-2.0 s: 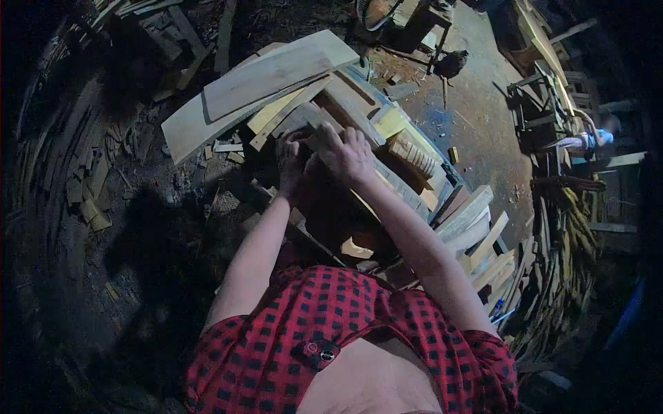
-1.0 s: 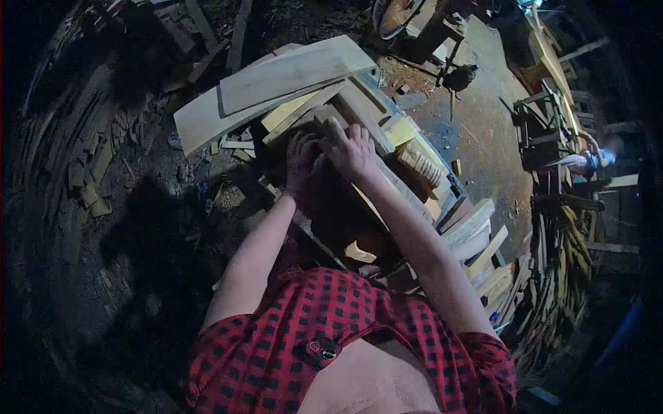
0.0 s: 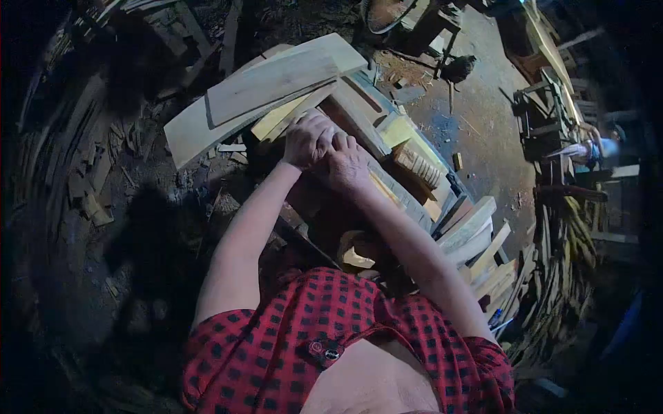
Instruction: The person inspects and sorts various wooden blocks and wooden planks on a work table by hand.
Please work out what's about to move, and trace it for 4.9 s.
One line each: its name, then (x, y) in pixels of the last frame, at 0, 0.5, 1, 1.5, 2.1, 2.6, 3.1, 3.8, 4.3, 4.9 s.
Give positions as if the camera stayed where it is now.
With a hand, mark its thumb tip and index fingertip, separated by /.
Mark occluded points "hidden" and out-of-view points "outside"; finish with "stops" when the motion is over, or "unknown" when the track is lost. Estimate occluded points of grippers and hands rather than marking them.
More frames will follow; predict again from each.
small wooden sanding block: (325, 132) (387, 214) (342, 130) (391, 208) (355, 172) (427, 222) (429, 228) (444, 251) (444, 251) (427, 245)
short yellow board: (366, 178) (366, 178) (366, 178) (366, 178) (366, 178) (366, 178) (389, 213) (466, 298) (501, 319) (482, 311)
left hand: (332, 134)/(330, 131) (394, 229)/(403, 209) (355, 129)/(356, 124) (400, 221)/(405, 206) (368, 176)/(368, 162) (432, 238)/(438, 217) (355, 208)/(380, 175) (425, 279)/(458, 258) (444, 276)/(476, 263) (419, 261)/(436, 239)
right hand: (329, 164)/(324, 140) (379, 243)/(384, 223) (340, 156)/(347, 132) (387, 235)/(386, 216) (355, 194)/(354, 176) (405, 243)/(416, 228) (415, 248)/(432, 226) (464, 287)/(466, 262) (472, 329)/(474, 323) (457, 321)/(462, 319)

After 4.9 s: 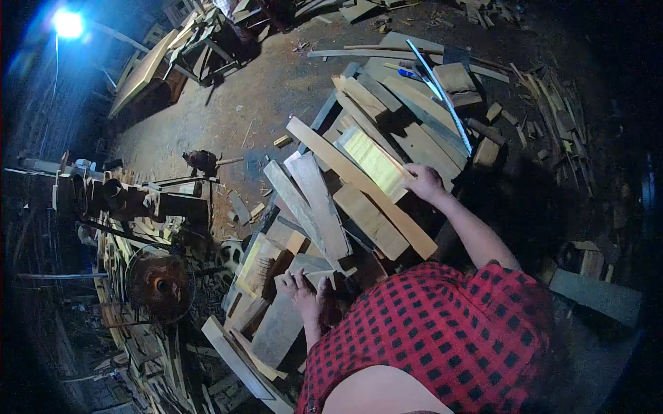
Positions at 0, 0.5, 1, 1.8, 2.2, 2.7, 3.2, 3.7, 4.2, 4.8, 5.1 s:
dark sandpaper piece: hidden hidden hidden hidden hidden hidden (375, 225) (371, 215) (365, 212) (429, 115) (435, 119)
pair of pale gray planks: (309, 207) (309, 207) (309, 207) (309, 207) (303, 195) (307, 201) (318, 198) (327, 202) stops
thick tan wooden block: (371, 220) (371, 220) (371, 220) (371, 220) (371, 220) (371, 220) (371, 220) (369, 207) stops
left hand: (325, 281)/(301, 269) (324, 279)/(303, 270) (324, 279)/(303, 270) (321, 269)/(296, 261) (335, 221)/(302, 217) (336, 222)/(309, 222) (339, 219)/(321, 218) (350, 229)/(337, 226) (359, 244)/(344, 229) (315, 293)/(306, 282) (320, 298)/(312, 288)
right hand: (404, 180)/(404, 166) (395, 126)/(403, 106) (391, 114)/(391, 90) (406, 149)/(410, 124) (395, 183)/(403, 155) (397, 177)/(400, 151) (406, 171)/(405, 141) (376, 229)/(361, 189) (364, 212)/(361, 195) (427, 123)/(421, 117) (423, 139)/(420, 132)

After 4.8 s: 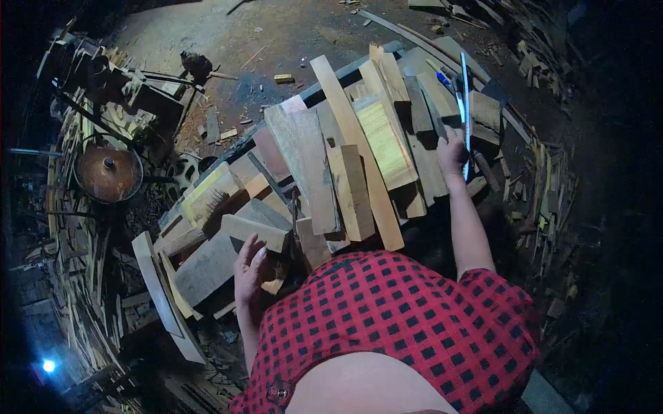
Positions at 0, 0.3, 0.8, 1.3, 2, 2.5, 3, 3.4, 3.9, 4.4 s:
small wooden sanding block: (255, 233) (255, 233) (255, 233) (255, 233) (240, 234) (238, 253) (186, 270) (235, 269) (187, 284) (225, 269)
dark sandpaper piece: (452, 131) (452, 136) (434, 150) (434, 150) (434, 150) (434, 150) (434, 150) (434, 150) hidden hidden
left hand: (262, 251)/(255, 235) (265, 257)/(259, 243) (237, 277)/(225, 236) (249, 254)/(221, 239) (244, 238)/(229, 228) (241, 249)/(232, 242) (187, 271)/(182, 267) (233, 267)/(225, 261) (185, 280)/(181, 278) (221, 269)/(218, 266)
right hand: (444, 136)/(442, 128) (430, 147)/(430, 139) (424, 159)/(423, 145) (404, 144)/(409, 125) (268, 242)/(247, 231) (264, 259)/(240, 252) (205, 273)/(189, 272) (258, 273)/(233, 268) (204, 283)/(187, 284) (245, 278)/(226, 271)

